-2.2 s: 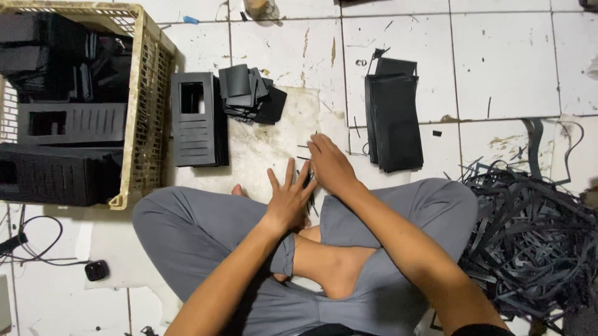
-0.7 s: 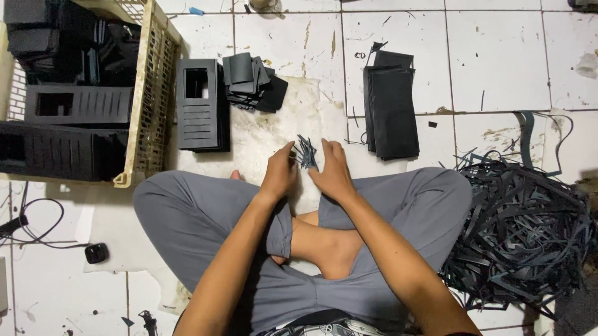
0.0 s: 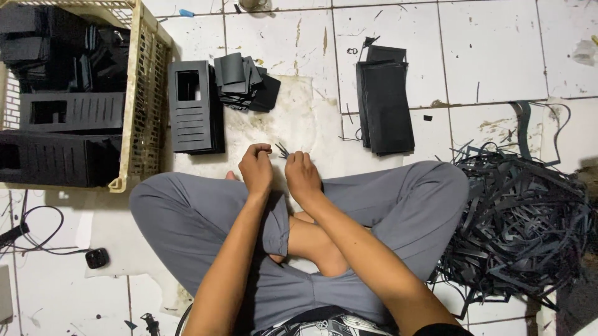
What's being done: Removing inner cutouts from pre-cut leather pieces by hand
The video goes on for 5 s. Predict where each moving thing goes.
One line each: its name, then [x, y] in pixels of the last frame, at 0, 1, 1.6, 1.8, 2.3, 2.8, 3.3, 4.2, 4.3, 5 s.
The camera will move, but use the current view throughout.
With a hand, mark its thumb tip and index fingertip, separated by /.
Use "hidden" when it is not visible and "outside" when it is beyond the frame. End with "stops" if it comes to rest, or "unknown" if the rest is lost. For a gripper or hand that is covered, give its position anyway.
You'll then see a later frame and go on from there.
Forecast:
bunch of thin leather slivers: [284, 152] outside hidden hidden hidden hidden hidden hidden hidden hidden
batch of black pre-cut leather sheets: [387, 107] [387, 107] [387, 107] [387, 107] [387, 107] [384, 117] [388, 115] [367, 136] [352, 142] [325, 155]
left hand: [262, 155]/[270, 148] [396, 190]/[398, 184] [392, 177]/[394, 169] [389, 153]/[385, 142] [381, 141]/[372, 128] [381, 144]/[374, 128] [379, 143]/[372, 127] [366, 139]/[358, 135] [348, 143]/[346, 141] [307, 161]/[310, 168]
right hand: [292, 165]/[294, 161] outside outside [487, 160]/[485, 149] [417, 134]/[424, 129] [407, 131]/[414, 130] [407, 128]/[409, 126] [383, 145]/[392, 129] [367, 154]/[374, 136] [332, 168]/[340, 156]

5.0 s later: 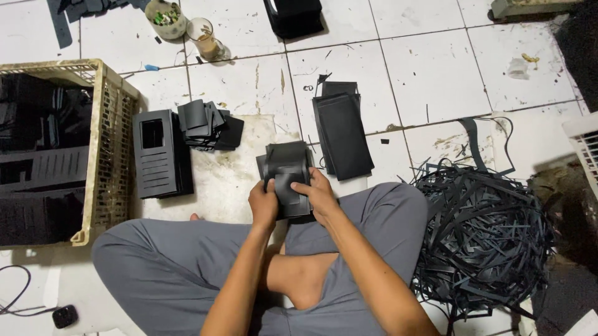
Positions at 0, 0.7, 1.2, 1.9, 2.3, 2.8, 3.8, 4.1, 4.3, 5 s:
batch of black pre-cut leather sheets: [288, 175] [283, 175] [291, 175] [286, 170] [289, 167] [344, 116] [352, 131] stops
small stack of square leather cutouts: hidden [291, 187] [292, 192] [286, 191] [250, 182] [266, 181] [284, 182] [281, 181] [276, 184] [280, 185]
left hand: [268, 182]/[273, 188] [267, 173]/[276, 178] [273, 175]/[280, 178] [279, 184]/[272, 184] [238, 178]/[244, 175] [256, 176]/[256, 170] [278, 184]/[277, 174] [279, 181]/[278, 173] [273, 178]/[277, 175] [281, 179]/[285, 183]
right hand: [291, 186]/[298, 174] [292, 184]/[292, 168] [295, 190]/[292, 173] [287, 184]/[289, 165] [301, 173]/[298, 166] [358, 135]/[359, 125] [290, 183]/[291, 172] [283, 185]/[280, 168] [275, 189]/[275, 165] [270, 202]/[264, 164]

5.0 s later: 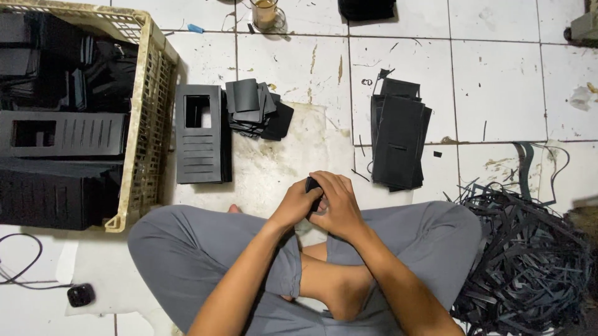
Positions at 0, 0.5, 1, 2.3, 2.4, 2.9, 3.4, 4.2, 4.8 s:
small stack of square leather cutouts: [315, 192] [304, 175] [260, 105] [243, 102] stops
black leather panel with window and slots: hidden hidden hidden [405, 151] [407, 153] [416, 182] [350, 254] [314, 212] [320, 217]
left hand: [321, 189]/[324, 194] [301, 180]/[302, 154] [278, 157]/[271, 145] [390, 179]/[384, 173] [392, 181]/[387, 179] [356, 196]/[366, 183] [331, 241]/[330, 235] [322, 184]/[316, 189] [327, 193]/[319, 195]
right hand: [307, 213]/[309, 174] [302, 181]/[292, 167] [260, 106]/[255, 89] [408, 178]/[412, 172] [408, 178]/[411, 172] [416, 185]/[413, 181] [346, 241]/[342, 251] [337, 185]/[332, 179] [355, 180]/[342, 174]

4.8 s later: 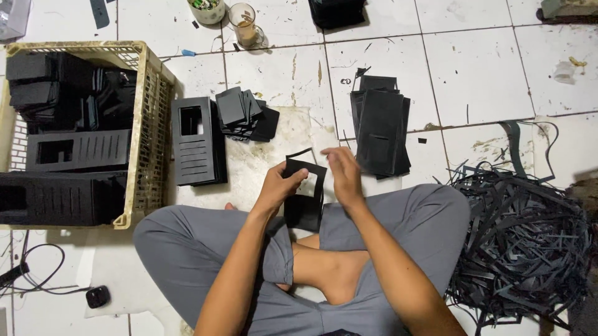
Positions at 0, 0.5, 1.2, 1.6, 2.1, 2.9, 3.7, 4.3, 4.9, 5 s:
black leather panel with window and slots: [305, 194] [305, 198] [320, 187] [294, 171] [250, 160] [305, 178] [305, 176] [301, 175] [303, 173] [305, 171]
thin leather border strip: [301, 152] [323, 157] [325, 142] [338, 167] [333, 180] [338, 184] stops
left hand: [308, 171]/[303, 175] [292, 159]/[296, 168] [318, 187]/[321, 177] [289, 160]/[288, 160] [234, 151]/[235, 153] [304, 175]/[301, 172] [305, 176]/[299, 178] [304, 175]/[302, 179] [300, 169]/[296, 169] [305, 174]/[300, 181]
right hand: [330, 154]/[321, 152] [306, 175]/[297, 174] [332, 157]/[325, 156] [314, 171]/[308, 174] [318, 196]/[321, 206] [309, 178]/[312, 180] [309, 180]/[313, 181] [303, 182]/[310, 187] [308, 181]/[311, 182] [309, 180]/[313, 181]

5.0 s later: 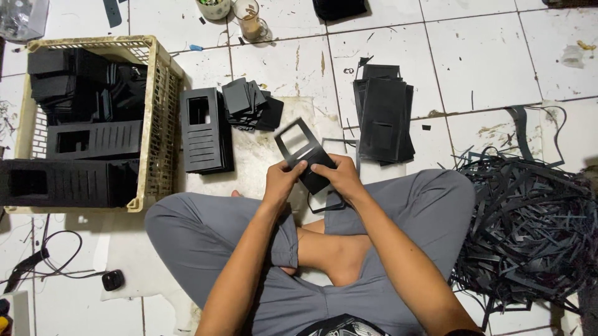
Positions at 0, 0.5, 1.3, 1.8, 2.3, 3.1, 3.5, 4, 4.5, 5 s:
black leather panel with window and slots: [306, 159] [304, 161] [305, 161] [301, 158] [302, 155] [296, 152] [297, 154] [291, 158] [298, 159] [293, 154]
left hand: [307, 162]/[302, 170] [311, 163]/[309, 166] [305, 162]/[302, 169] [305, 162]/[305, 167] [307, 161]/[302, 170] [305, 161]/[300, 174] [314, 166]/[313, 166] [305, 165]/[307, 162] [290, 152]/[296, 158] [306, 162]/[303, 162]
right hand: [311, 167]/[314, 167] [315, 166]/[317, 169] [306, 173]/[313, 174] [312, 169]/[313, 171] [309, 168]/[311, 169] [309, 166]/[309, 165] [316, 167]/[316, 171] [305, 160]/[301, 152] [316, 155]/[312, 152] [309, 158]/[309, 153]

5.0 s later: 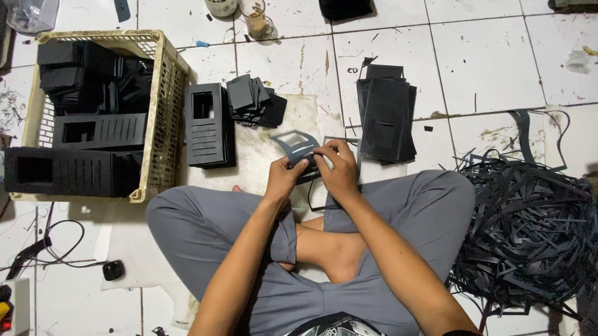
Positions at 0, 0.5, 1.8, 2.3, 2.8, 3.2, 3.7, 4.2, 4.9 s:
black leather panel with window and slots: [299, 152] [299, 148] [297, 151] [301, 151] [301, 149] [293, 144] [305, 151] [312, 153] [209, 124]
left hand: [311, 160]/[309, 160] [304, 157]/[301, 162] [301, 155]/[297, 150] [313, 161]/[303, 150] [302, 155]/[297, 145] [287, 153]/[288, 148] [290, 149]/[305, 161] [300, 161]/[300, 159] [194, 138]/[186, 124]
right hand: [315, 156]/[314, 151] [301, 186]/[304, 187] [324, 166]/[328, 170] [321, 159]/[318, 148] [319, 160]/[314, 150] [301, 187]/[299, 188] [321, 161]/[322, 142] [319, 160]/[314, 158] [224, 137]/[230, 122]

